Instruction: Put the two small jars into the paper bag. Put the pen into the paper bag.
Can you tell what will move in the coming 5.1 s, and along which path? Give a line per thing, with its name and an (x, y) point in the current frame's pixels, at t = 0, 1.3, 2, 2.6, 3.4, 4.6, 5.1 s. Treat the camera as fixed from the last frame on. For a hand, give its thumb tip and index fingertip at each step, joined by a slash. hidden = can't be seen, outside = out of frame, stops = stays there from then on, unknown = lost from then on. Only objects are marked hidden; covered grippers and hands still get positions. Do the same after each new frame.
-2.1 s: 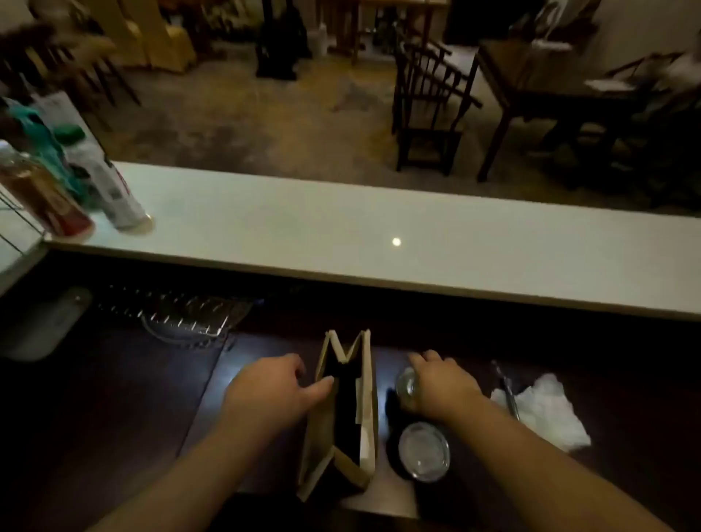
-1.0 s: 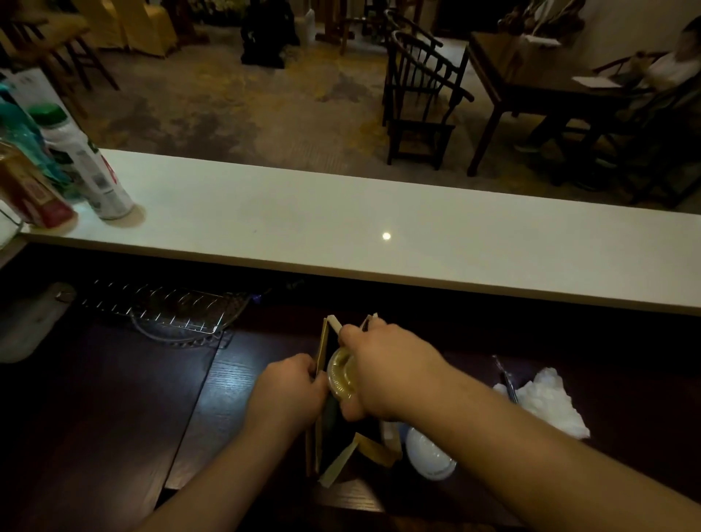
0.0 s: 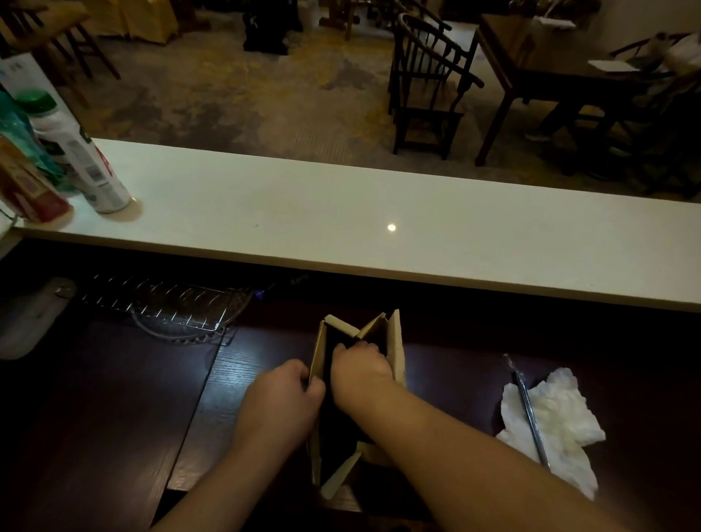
brown paper bag: (348, 411) (349, 409) (345, 434) (350, 414) (351, 400) (357, 397) (349, 403)
small jar with whitish lid: hidden (432, 452) (330, 399) (343, 414) (357, 430) stops
dark blue pen: (528, 412) (528, 412) (528, 412) (528, 412) (558, 420) (335, 367) hidden
left hand: (314, 375)/(305, 389) (318, 387)/(309, 402) (311, 382)/(303, 398) (311, 391)/(302, 404) (322, 381)/(310, 398) (316, 366)/(301, 384) (314, 372)/(294, 394)
right hand: (348, 383)/(347, 350) (433, 491)/(430, 419) (336, 430)/(342, 367) (337, 434)/(337, 404) (529, 403)/(553, 408) (349, 429)/(353, 417) (431, 369)/(443, 373)

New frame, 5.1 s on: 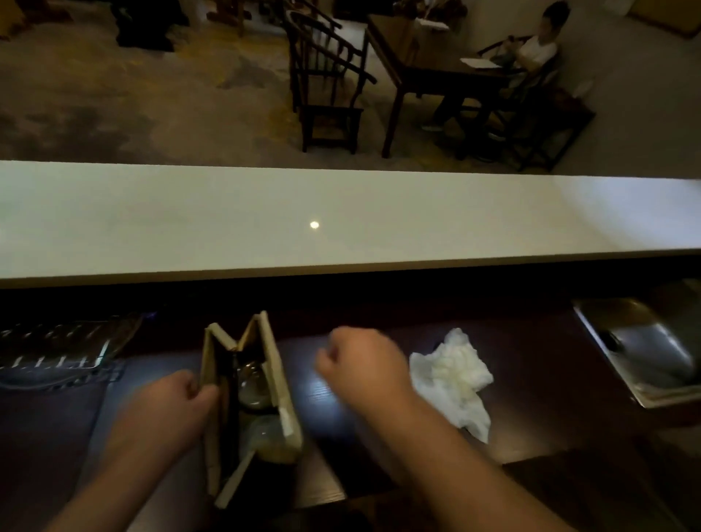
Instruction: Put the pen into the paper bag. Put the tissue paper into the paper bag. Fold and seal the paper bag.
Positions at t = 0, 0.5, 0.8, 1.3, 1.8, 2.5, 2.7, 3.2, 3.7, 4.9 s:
brown paper bag: (251, 408) (262, 403) (258, 404) (252, 401) (249, 402) (241, 389) (240, 389) (239, 389) (241, 388) (245, 395)
crumpled white tissue: (452, 381) (445, 379) (349, 348) (256, 367) (247, 405) hidden hidden hidden hidden hidden
left hand: (208, 385)/(186, 413) (227, 386)/(223, 386) (216, 383)/(196, 405) (209, 382)/(192, 404) (207, 411)/(202, 417) (195, 398)/(194, 365) (186, 376)/(178, 385) (161, 389)/(178, 370) (229, 362)/(227, 342) (238, 353)/(229, 350)
right hand: (320, 355)/(335, 357) (440, 396)/(447, 372) (355, 359)/(356, 346) (245, 459)/(263, 426) (263, 346)/(264, 327) (284, 390)/(278, 326) (292, 346)/(290, 345) (296, 343)/(276, 339) (294, 341)/(276, 340) (240, 353)/(244, 348)

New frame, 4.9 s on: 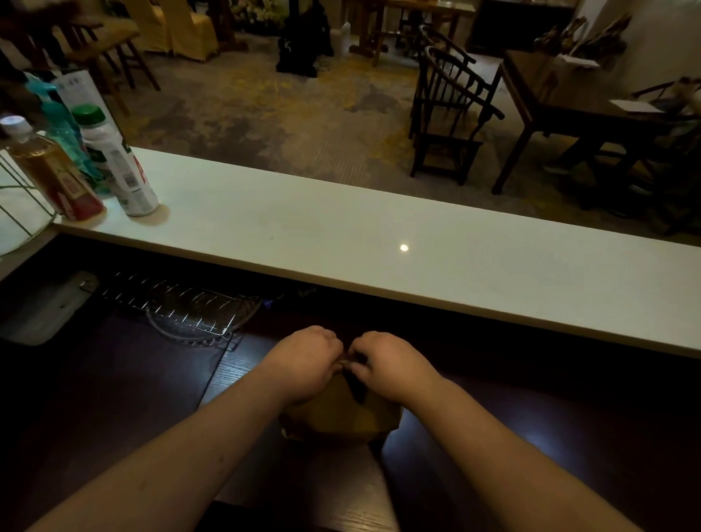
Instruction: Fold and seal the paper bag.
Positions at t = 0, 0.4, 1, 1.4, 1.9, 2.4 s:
brown paper bag: (342, 404) (338, 406) (345, 404) (345, 391) (390, 214) (399, 206)
left hand: (343, 362)/(334, 356) (319, 367)/(306, 361) (306, 367)/(295, 364) (294, 352)/(287, 352) (326, 148)/(319, 150) (355, 148)/(345, 153)
right hand: (346, 363)/(349, 358) (347, 370)/(353, 368) (393, 379)/(407, 382) (403, 367)/(420, 369) (470, 173)/(490, 175) (459, 171)/(471, 170)

